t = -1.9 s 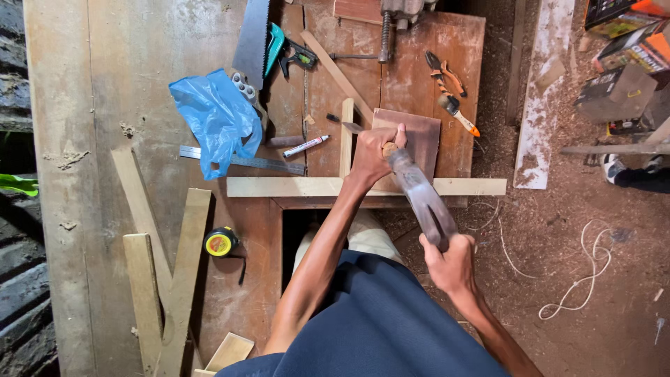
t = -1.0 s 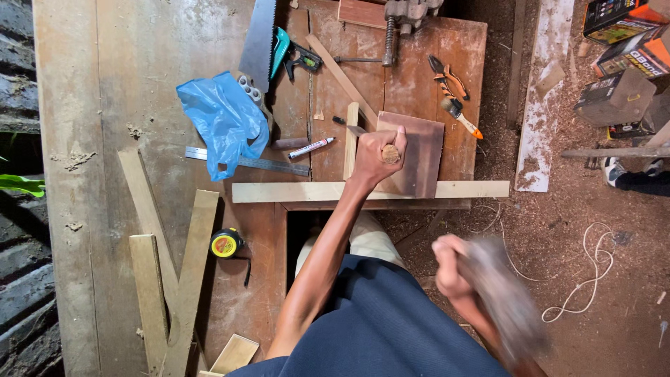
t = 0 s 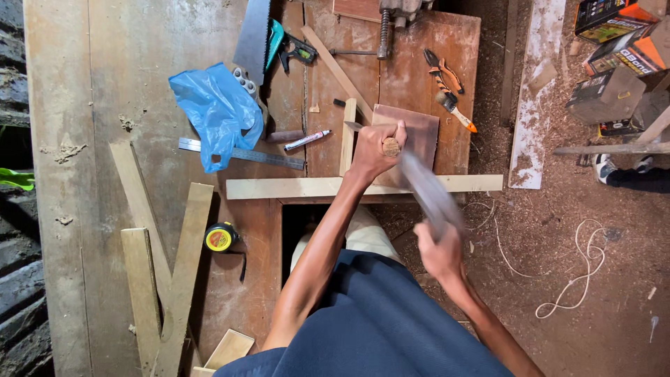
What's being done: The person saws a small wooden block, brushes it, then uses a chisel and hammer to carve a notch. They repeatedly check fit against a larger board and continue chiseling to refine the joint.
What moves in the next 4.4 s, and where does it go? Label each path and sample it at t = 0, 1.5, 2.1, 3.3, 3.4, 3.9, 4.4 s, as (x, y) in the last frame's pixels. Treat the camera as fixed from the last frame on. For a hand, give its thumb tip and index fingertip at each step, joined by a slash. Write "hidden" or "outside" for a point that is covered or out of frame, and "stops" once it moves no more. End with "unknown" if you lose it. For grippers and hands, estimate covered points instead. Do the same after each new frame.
claw hammer with dark wooden handle: (435, 207) (448, 191) (415, 133) (406, 124) (407, 124) (410, 122) (415, 128)
wide chisel with wooden handle: (372, 136) (342, 153) (314, 143) (260, 167) (260, 166) (297, 141) (363, 151)
left hand: (407, 128)/(393, 144) (362, 134)/(350, 143) (304, 145)/(312, 145) (227, 168)/(234, 168) (228, 167)/(235, 168) (272, 138)/(268, 142) (365, 173)/(366, 148)
right hand: (420, 227)/(420, 239) (429, 212)/(432, 223) (414, 156)/(418, 168) (408, 133)/(418, 144) (408, 133)/(417, 144) (413, 132)/(421, 132) (378, 172)/(382, 163)

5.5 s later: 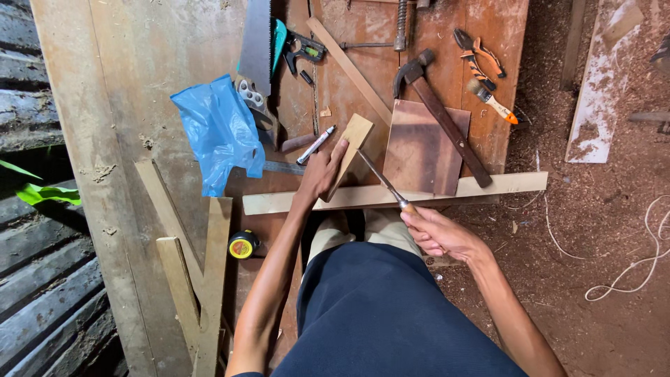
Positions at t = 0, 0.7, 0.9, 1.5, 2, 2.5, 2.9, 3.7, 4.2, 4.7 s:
wide chisel with wooden handle: (395, 193) (405, 194) (405, 193) (416, 201) (441, 162) (395, 177) (390, 158) (403, 187) (401, 197) (387, 211)
small pale wooden block: (347, 155) (343, 160) (348, 152) (357, 160) (362, 186) (362, 179) (365, 147) (364, 144) (364, 140) (367, 139)
left hand: (345, 141)/(334, 157) (339, 148)/(326, 168) (342, 144)/(336, 166) (352, 153)/(345, 161) (364, 171)/(346, 190) (319, 123)/(322, 138) (373, 147)/(351, 151) (370, 145)/(356, 141) (371, 141)/(357, 139) (348, 184)/(341, 185)
right hand: (408, 214)/(406, 220) (420, 206)/(428, 225) (411, 208)/(419, 228) (428, 213)/(433, 233) (411, 201)/(429, 177) (389, 205)/(401, 200) (371, 181)/(385, 187) (397, 208)/(400, 214) (398, 219)/(403, 228) (394, 233)/(398, 245)

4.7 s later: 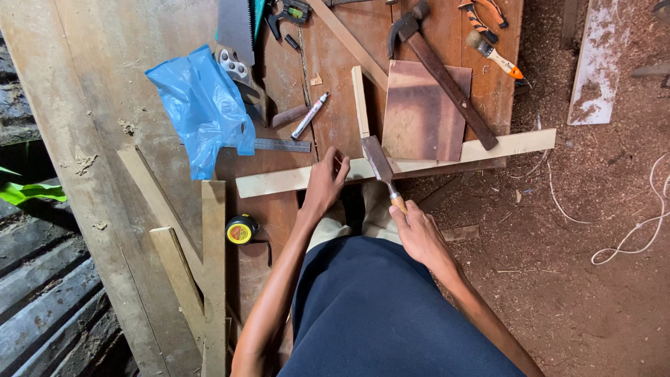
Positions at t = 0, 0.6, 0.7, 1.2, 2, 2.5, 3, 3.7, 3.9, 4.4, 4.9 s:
left hand: (347, 159)/(340, 161) (366, 209)/(361, 188) (371, 222)/(367, 190) (389, 245)/(402, 218) (431, 210)/(413, 225) (434, 202)/(423, 217) (426, 208)/(415, 217) (424, 208)/(411, 218) (422, 202)/(410, 213) (423, 202)/(408, 213) (427, 199)/(409, 211)
right hand: (397, 207)/(401, 220) (383, 201)/(389, 218) (384, 202)/(391, 219) (388, 194)/(388, 216) (469, 126)/(489, 103) (385, 172)/(394, 164) (385, 183)/(367, 159) (376, 164)/(373, 156) (386, 175)/(366, 157) (378, 197)/(364, 161) (404, 161)/(373, 160)

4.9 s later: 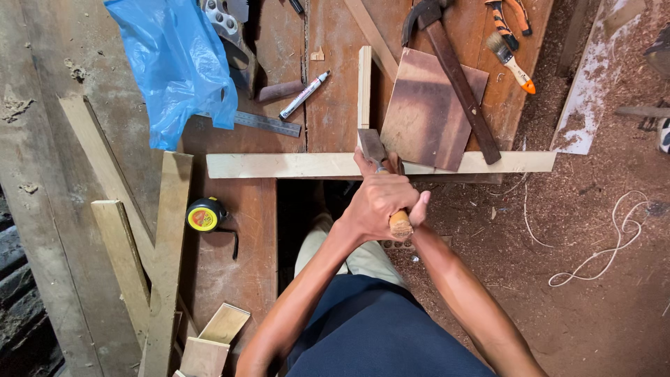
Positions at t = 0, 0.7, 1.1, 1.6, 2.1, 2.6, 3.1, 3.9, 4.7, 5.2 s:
claw hammer with dark wooden handle: (456, 73) (456, 73) (464, 73) (474, 204) (437, 281) (438, 284) (441, 291) (459, 329) (446, 282) (442, 262)
wide chisel with wooden handle: (380, 171) (385, 173) (395, 179) (397, 178) (400, 176) (403, 177) (397, 172) (395, 164) (399, 172) (395, 156)
left hand: (423, 199)/(401, 211) (421, 193)/(400, 209) (428, 192)/(404, 214) (432, 181)/(410, 200) (446, 184)/(423, 194) (449, 186)/(425, 194) (444, 176)/(421, 196) (444, 169)/(421, 190) (448, 174)/(427, 191) (447, 159)/(425, 178)
right hand: (396, 158)/(363, 152) (387, 149)/(396, 151) (465, 103)/(477, 93) (457, 216)/(465, 233) (420, 285)/(423, 306) (413, 283)/(414, 303) (419, 285)/(415, 290) (429, 287)/(425, 301) (424, 279)/(421, 297) (424, 276)/(425, 294)

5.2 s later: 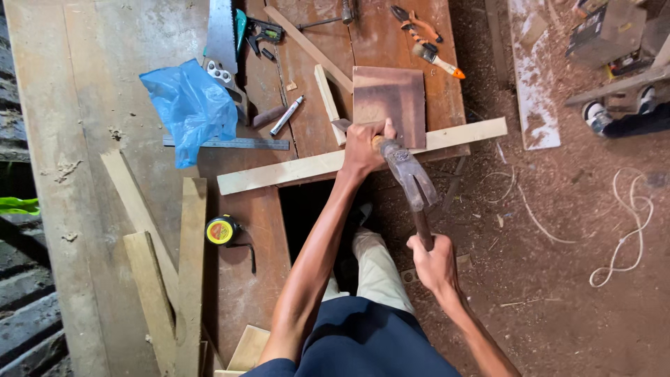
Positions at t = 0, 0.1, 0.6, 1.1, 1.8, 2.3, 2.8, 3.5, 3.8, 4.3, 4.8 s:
claw hammer with dark wooden handle: (417, 204) (440, 224) (508, 296) (491, 299) (414, 195) (532, 295) (417, 101) (398, 109) stops
wide chisel with wooden handle: (355, 132) (353, 131) (352, 129) (353, 134) (352, 134) (344, 137) (340, 143) (355, 136) (346, 142) (337, 159) (338, 170)
small pale wooden block: (330, 104) (330, 104) (330, 104) (330, 104) (330, 104) (330, 104) (330, 104) (330, 104) (330, 104) (307, 139) (307, 148)
left hand: (392, 122)/(383, 144) (386, 121)/(380, 146) (386, 118)/(380, 143) (391, 126)/(385, 145) (392, 127)/(385, 147) (378, 126)/(369, 148) (371, 147)/(359, 158) (401, 150)/(383, 148) (357, 162)/(345, 132) (317, 105)/(310, 105) (319, 111)/(314, 120)
right hand: (416, 238)/(422, 255) (422, 242)/(426, 258) (434, 244)/(434, 259) (426, 238)/(431, 246) (408, 235)/(413, 252) (463, 245)/(471, 244) (428, 126)/(434, 133) (387, 139)/(390, 150) (354, 153)/(342, 161) (340, 159)/(335, 174) (341, 175)/(337, 186)

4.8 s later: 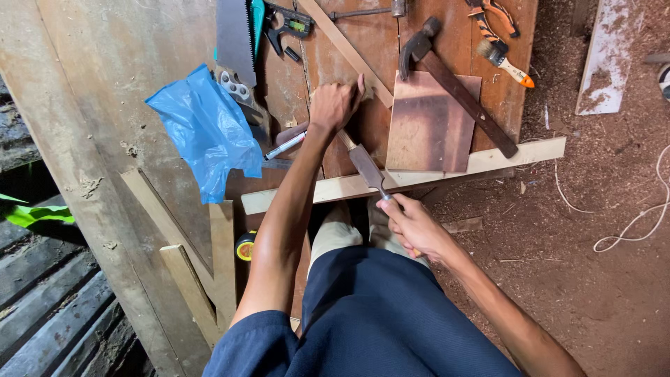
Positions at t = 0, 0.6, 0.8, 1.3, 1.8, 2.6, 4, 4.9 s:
wide chisel with wooden handle: (383, 193) (393, 191) (403, 197) (412, 195) (428, 188) (408, 204) (391, 187) (388, 191)
small pale wooden block: (339, 131) (342, 128) (341, 129) (343, 135) (363, 130) (342, 152) (346, 144) (335, 152)
left hand: (357, 85)/(349, 93) (361, 77)/(349, 91) (362, 76)/(347, 94) (334, 140)/(342, 113) (357, 133)/(340, 129) (352, 159)/(345, 137) (348, 152)/(334, 143) (329, 130)/(329, 106)
right hand: (388, 207)/(379, 207) (397, 202)/(396, 203) (409, 212)/(411, 222) (410, 214)/(413, 226) (428, 205)/(419, 210) (412, 213)/(411, 227) (392, 192)/(391, 208) (388, 191)/(392, 208)

